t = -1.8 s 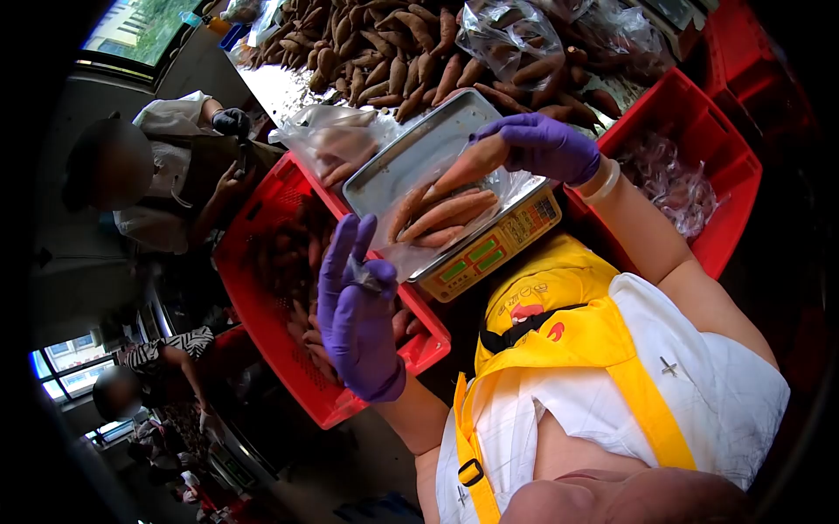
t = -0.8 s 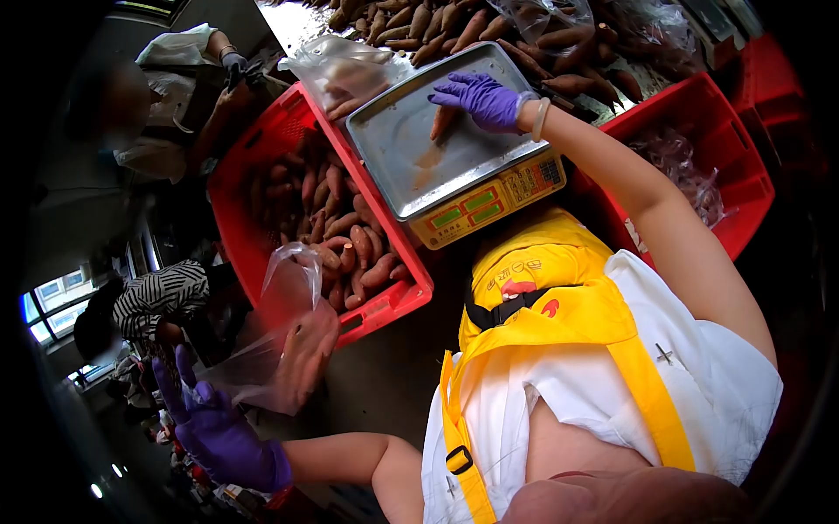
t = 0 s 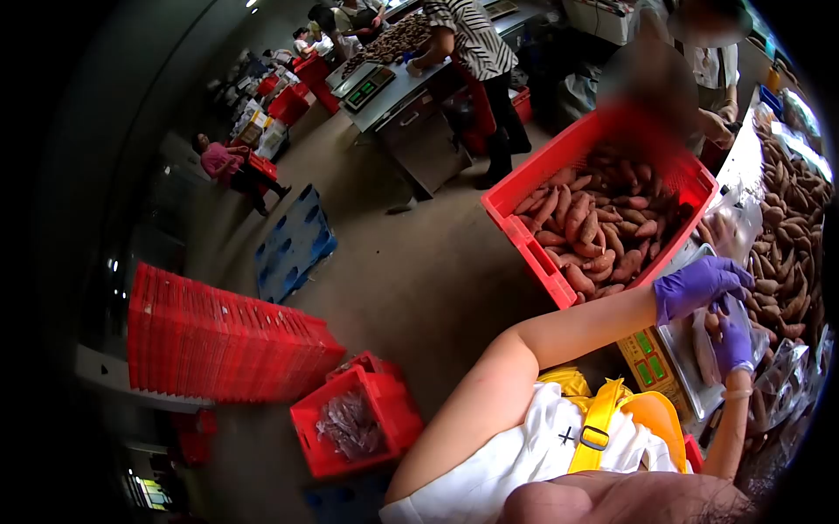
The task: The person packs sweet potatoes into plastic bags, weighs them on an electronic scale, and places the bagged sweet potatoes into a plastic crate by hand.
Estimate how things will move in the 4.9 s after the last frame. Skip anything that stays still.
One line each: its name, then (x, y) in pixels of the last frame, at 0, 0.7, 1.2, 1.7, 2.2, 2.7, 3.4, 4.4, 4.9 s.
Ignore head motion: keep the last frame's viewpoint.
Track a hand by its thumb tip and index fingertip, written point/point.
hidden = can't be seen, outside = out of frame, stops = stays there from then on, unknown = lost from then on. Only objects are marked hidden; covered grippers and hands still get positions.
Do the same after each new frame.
clear plastic bag of sweet potatoes: (712, 348) (744, 369) (724, 371) (714, 368) (716, 359) (736, 399) (627, 498) hidden hidden
clear plastic bag of slender sweet potatoes: (779, 389) (779, 389) (779, 389) (779, 389) (779, 389) (779, 389) (779, 389) (788, 388) (794, 367)
left hand: (738, 288)/(749, 283) (748, 331)/(773, 306) (748, 358)/(779, 315) (733, 317)/(740, 319) (725, 329)/(737, 316) (758, 381)/(771, 387) (723, 436)/(731, 432) (709, 378)/(716, 377) (758, 348)/(763, 349)
right hand: (722, 317)/(723, 305) (751, 394)/(757, 377) (760, 335)/(763, 330) (711, 375)/(710, 381) (737, 337)/(747, 320) (735, 389)/(757, 385) (628, 517)/(616, 519) (783, 383)/(798, 386) (798, 374)/(800, 367)

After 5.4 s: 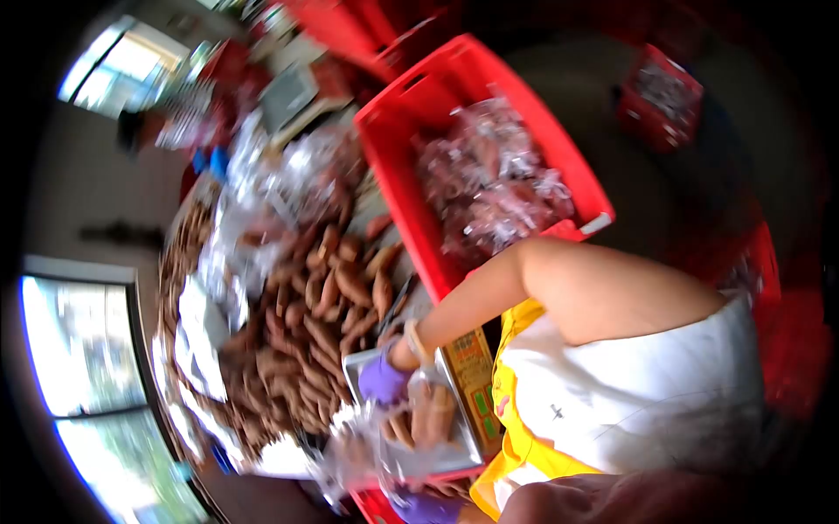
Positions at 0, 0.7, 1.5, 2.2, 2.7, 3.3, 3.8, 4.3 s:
clear plastic bag of slender sweet potatoes: (419, 417) (402, 453) (409, 438) (398, 445) (409, 442) (411, 445) (403, 455) (413, 433)
left hand: (373, 460)/(368, 449) (430, 488)/(411, 498) (422, 493)/(415, 487) (429, 499)/(416, 505) (417, 475)/(410, 474) (421, 488)/(415, 480) (430, 509)/(418, 515) (425, 485)/(423, 477)
right hand: (382, 410)/(381, 410) (391, 426)/(350, 406) (409, 417)/(397, 419) (302, 369)/(297, 381) (405, 427)/(396, 427) (433, 413)/(415, 414) (319, 386)/(307, 388) (437, 407)/(427, 399)

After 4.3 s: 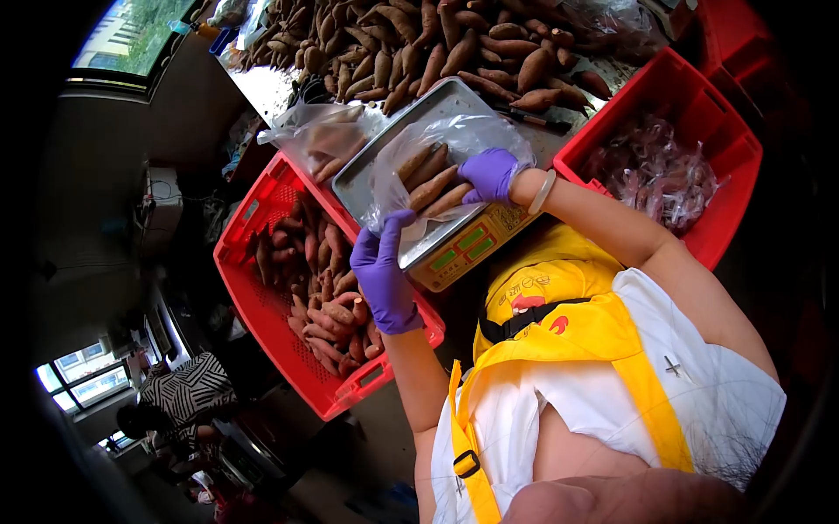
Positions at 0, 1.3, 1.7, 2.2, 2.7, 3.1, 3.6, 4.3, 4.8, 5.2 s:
clear plastic bag of slender sweet potatoes: (435, 178) (408, 201) (335, 303) (322, 400) (319, 306) (426, 191) (442, 189) (415, 201) (425, 199) (422, 204)
slender tan sweet potato: hidden (402, 198) (396, 140) (445, 179) (436, 149) (402, 191) hidden hidden hidden hidden
left hand: (393, 221)/(400, 213) (287, 252)/(300, 201) (223, 462)/(220, 385) (249, 499)/(236, 469) (226, 420)/(230, 340) (313, 248)/(336, 201) (360, 255)/(364, 209) (416, 190)/(406, 164) (384, 207)/(388, 199) (362, 204)/(352, 175)
right hand: (465, 196)/(467, 182) (431, 199)/(415, 186) (407, 155)/(388, 137) (479, 148)/(466, 95) (456, 162)/(456, 146) (420, 186)/(408, 170) (520, 128)/(505, 109) (390, 179)/(365, 160) (456, 180)/(458, 174) (439, 169)/(414, 162)

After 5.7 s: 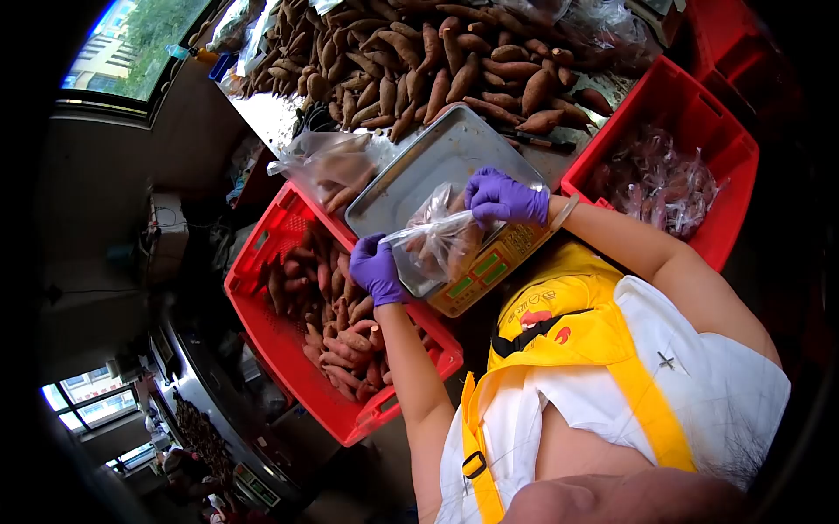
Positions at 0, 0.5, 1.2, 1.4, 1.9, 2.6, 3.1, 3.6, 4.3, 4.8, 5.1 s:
clear plastic bag of slender sweet potatoes: (442, 236) (451, 237) (578, 176) (695, 169) (657, 225) (653, 217) (652, 215) (659, 214) hidden hidden hidden
clear plastic bag of stubby sweet potatoes: hidden hidden outside outside outside outside outside outside outside outside (453, 11)
left hand: (379, 241)/(374, 232) (384, 343)/(381, 329) (451, 294)/(456, 279) (488, 261)/(493, 249) (526, 241)/(531, 230) (621, 209)/(617, 185) (630, 212)/(621, 208) (628, 187)/(625, 187) (603, 168)/(608, 142) (449, 161)/(429, 140) (368, 67)/(331, 76)
right hand: (477, 217)/(470, 209) (479, 239)/(444, 174) (600, 160)/(593, 144) (706, 176)/(706, 171) (676, 230)/(676, 237) (659, 215)/(666, 221) (657, 221)/(658, 224) (664, 213)/(661, 216) (616, 57)/(652, 25) outside outside

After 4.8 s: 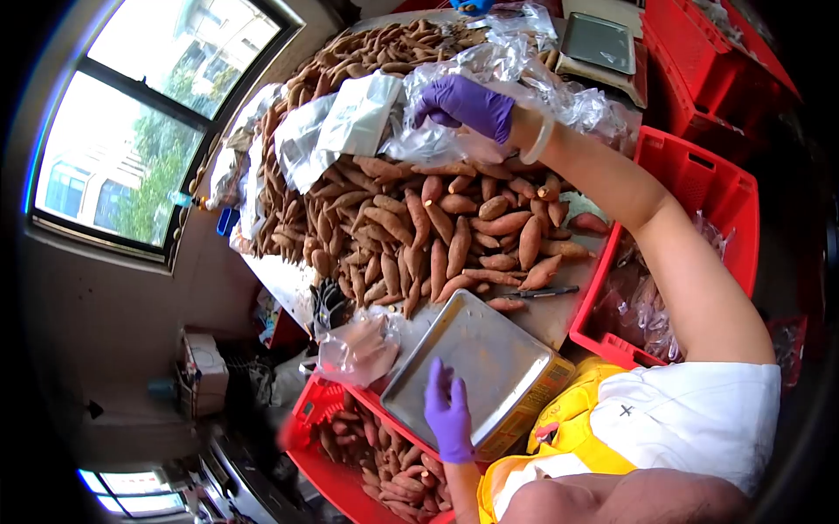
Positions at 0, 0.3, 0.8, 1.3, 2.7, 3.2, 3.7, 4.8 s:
clear plastic bag of stubby sweet potatoes: (448, 136) (424, 288) (446, 407) (451, 394) (454, 422) (459, 419) (460, 412) (471, 448)
sweet potato with a cut end: hidden hidden hidden hidden (467, 397) (547, 245) hidden hidden
left hand: (458, 380)/(437, 362) (364, 333)/(334, 321) (379, 444)/(379, 437) (421, 457)/(401, 444) (419, 470)/(409, 456) (410, 495)/(399, 482) (453, 450)/(413, 448) (431, 459)/(430, 446)
right hand: (417, 102)/(416, 123) (372, 197)/(372, 229) (480, 366)/(461, 370) (493, 374)/(481, 361) (474, 408)/(462, 392) (556, 235)/(541, 234) (454, 379)/(434, 334) (450, 448)/(429, 449)

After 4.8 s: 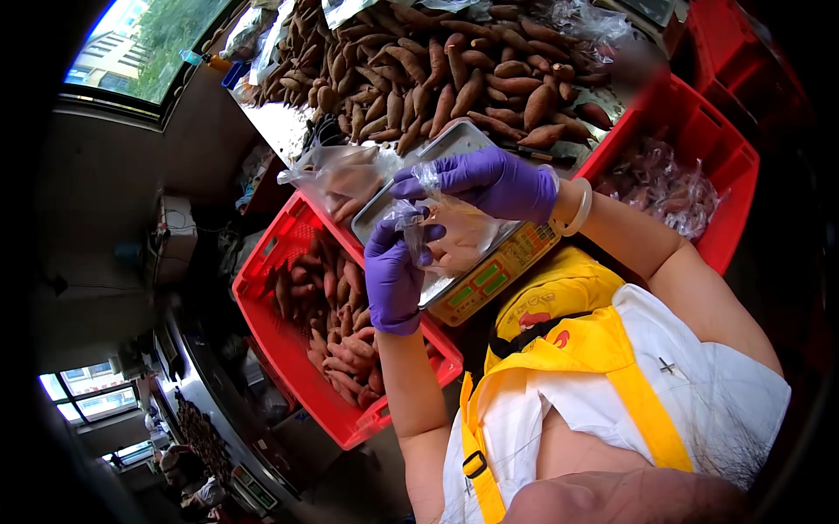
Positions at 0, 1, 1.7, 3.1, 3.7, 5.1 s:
clear plastic bag of stubby sweet potatoes: (455, 236) (455, 231) (454, 242) (455, 228) (683, 252) (681, 233)
left hand: (406, 235)/(411, 211) (406, 236)/(407, 232) (433, 222)/(429, 206) (414, 332)/(403, 316) (567, 210)/(565, 193) (661, 252)/(659, 234)
right hand: (438, 199)/(415, 191) (482, 210)/(485, 203) (419, 214)/(394, 195) (478, 204)/(466, 189) (704, 248)/(701, 242) (699, 243)/(698, 241)

